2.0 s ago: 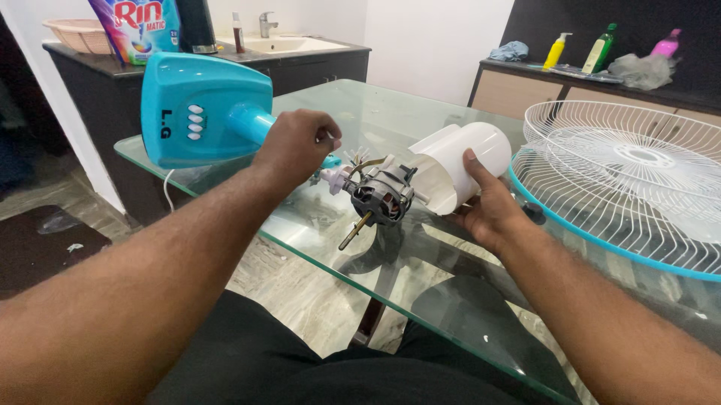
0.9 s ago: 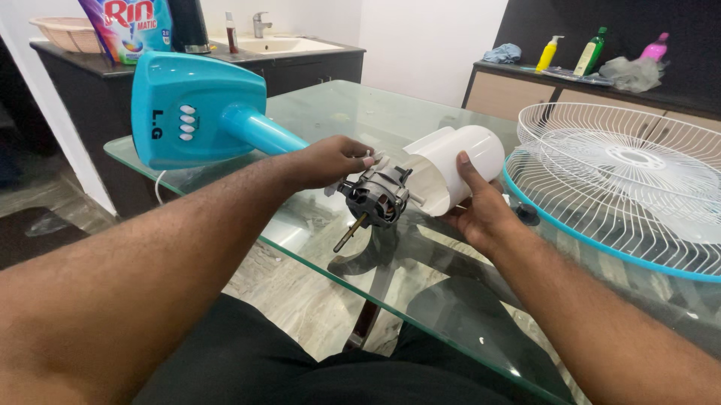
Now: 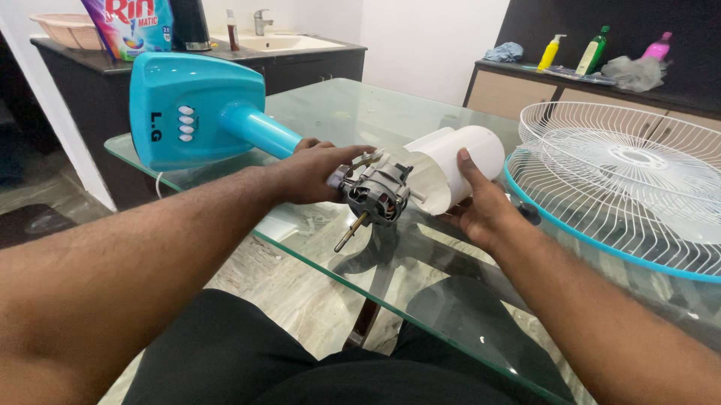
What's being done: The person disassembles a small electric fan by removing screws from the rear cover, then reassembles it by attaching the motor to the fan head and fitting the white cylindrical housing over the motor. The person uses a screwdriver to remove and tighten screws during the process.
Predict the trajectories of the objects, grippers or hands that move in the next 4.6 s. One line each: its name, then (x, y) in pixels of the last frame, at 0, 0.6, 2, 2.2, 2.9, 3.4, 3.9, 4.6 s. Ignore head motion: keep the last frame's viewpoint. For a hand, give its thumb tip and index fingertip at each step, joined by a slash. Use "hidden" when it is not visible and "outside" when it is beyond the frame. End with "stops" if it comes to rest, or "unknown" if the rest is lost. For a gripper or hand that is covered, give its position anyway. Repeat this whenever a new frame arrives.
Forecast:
white cylindrical motor housing: (453, 165) (430, 156) (421, 145) stops
right hand: (463, 152)/(463, 176) (440, 136)/(431, 167) (433, 131)/(428, 165) (434, 133)/(426, 166) (436, 136)/(424, 177) (436, 135)/(420, 170) (439, 136)/(426, 169) (430, 135)/(417, 165)

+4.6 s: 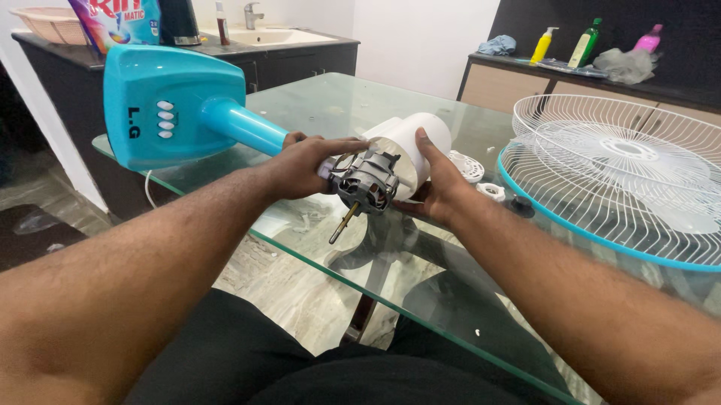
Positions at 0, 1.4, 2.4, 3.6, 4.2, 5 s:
turquoise fan body with motor: (228, 118) (226, 119) (224, 102) (229, 107) (233, 90) (233, 88)
white cylindrical motor housing: (411, 143) (406, 143) (409, 139) (425, 118) (474, 72) (437, 49)
left hand: (345, 193)/(370, 147) (311, 192)/(329, 137) (311, 170)/(324, 139) (325, 165)/(333, 127) (341, 120)/(337, 79) (341, 130)/(343, 90)
right hand: (422, 131)/(410, 160) (416, 135)/(414, 163) (422, 122)/(399, 148) (446, 101)/(421, 130) (510, 41)/(461, 64) (442, 38)/(477, 57)

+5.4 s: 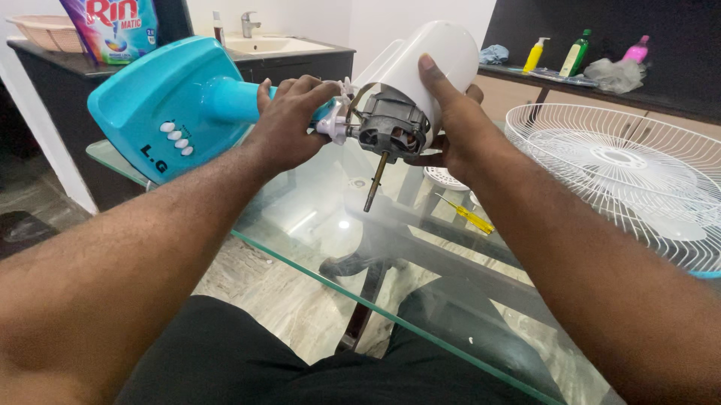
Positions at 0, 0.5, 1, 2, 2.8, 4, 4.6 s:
turquoise fan body with motor: (228, 100) (229, 105) (226, 106) (225, 123) (230, 127) (227, 128) (222, 129)
white cylindrical motor housing: (424, 74) (417, 83) (412, 85) (402, 135) (399, 158) (396, 158) (392, 156)
left hand: (327, 136)/(341, 91) (320, 136)/(340, 98) (321, 139)/(334, 95) (324, 162)/(344, 132) (331, 179)/(352, 135) (352, 147)/(339, 150) (325, 199)/(332, 130)
right hand: (426, 63)/(459, 89) (425, 65)/(439, 96) (426, 72)/(438, 99) (414, 117)/(390, 148) (417, 144)/(386, 163) (412, 141)/(378, 161) (406, 139)/(377, 161)

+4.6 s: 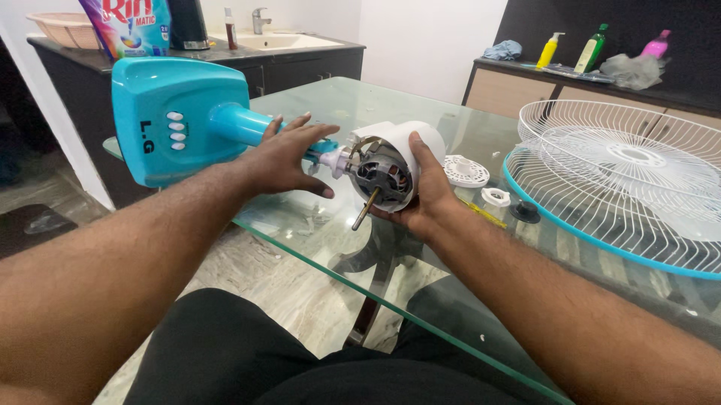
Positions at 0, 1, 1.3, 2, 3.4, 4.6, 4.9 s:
left hand: (334, 193)/(342, 125) (349, 162)/(357, 133) (351, 162)/(358, 133) (356, 150)/(350, 144) (343, 146)/(339, 129) (353, 141)/(359, 136) (352, 142)/(354, 138)

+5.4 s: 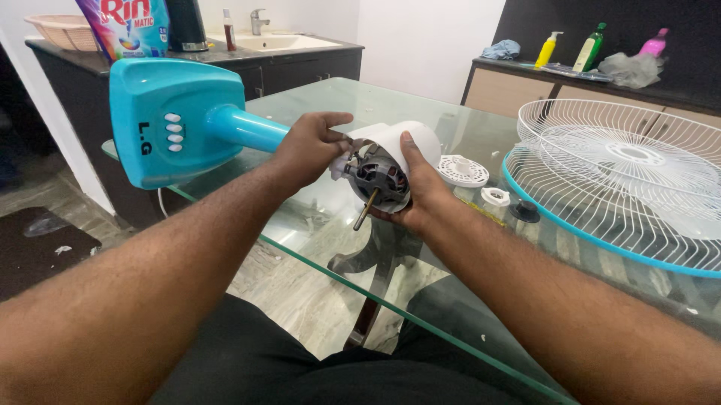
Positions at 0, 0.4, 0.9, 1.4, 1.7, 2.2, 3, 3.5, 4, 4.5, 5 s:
turquoise fan body with motor: (232, 125) (232, 122) (224, 126) (228, 126) (228, 125) (226, 126) (225, 127) (220, 127) stops
white cylindrical motor housing: (397, 151) (396, 152) (393, 146) (392, 152) (391, 149) (388, 148) (384, 153) (387, 155) (385, 158) (385, 163) (381, 167)
left hand: (350, 145)/(349, 120) (331, 184)/(342, 114) (305, 188)/(321, 146) (325, 189)/(322, 151) (326, 186)/(321, 150) (325, 182)/(321, 148) (331, 182)/(320, 151) (330, 179)/(318, 150) (330, 179)/(319, 149) (327, 181)/(317, 153) (324, 186)/(317, 157)
right hand: (408, 133)/(380, 155) (405, 137)/(387, 159) (400, 135)/(389, 160) (403, 140)/(388, 163) (402, 139)/(384, 160) (403, 137)/(384, 163) (397, 148)/(414, 157) (405, 150)/(412, 156) (401, 157)/(418, 155) (405, 154)/(400, 171) (417, 159)/(419, 183)

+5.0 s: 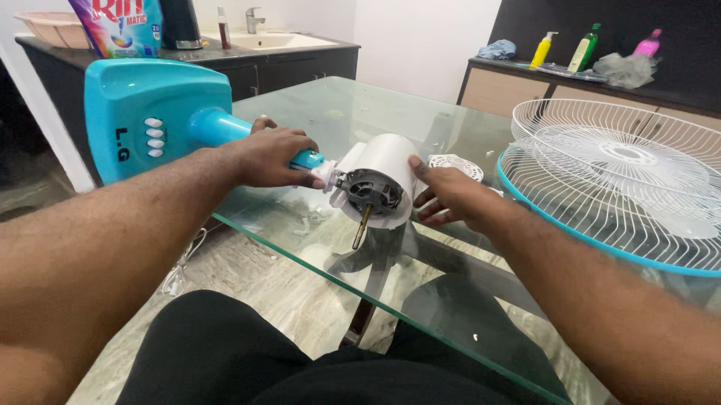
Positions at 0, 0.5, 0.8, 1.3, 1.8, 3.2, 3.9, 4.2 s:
turquoise fan body with motor: (215, 128) (221, 127) (218, 128) (218, 117) (215, 113) (229, 118) (226, 118) (224, 112)
white cylindrical motor housing: (379, 166) (384, 167) (381, 169) (376, 146) (370, 140) (363, 189) (351, 188) (346, 171)
left hand: (322, 185)/(314, 157) (324, 199)/(336, 152) (316, 191)/(321, 159) (308, 170)/(313, 135) (302, 168)/(309, 130) (296, 176)/(283, 112) (296, 133)/(266, 118) (283, 126)/(260, 103)
right hand: (415, 159)/(417, 183) (424, 151)/(411, 167) (423, 164)/(411, 171) (416, 165)/(418, 141) (423, 125)/(399, 134) (405, 176)/(384, 162) (395, 170)/(377, 153) (401, 162)/(372, 138)

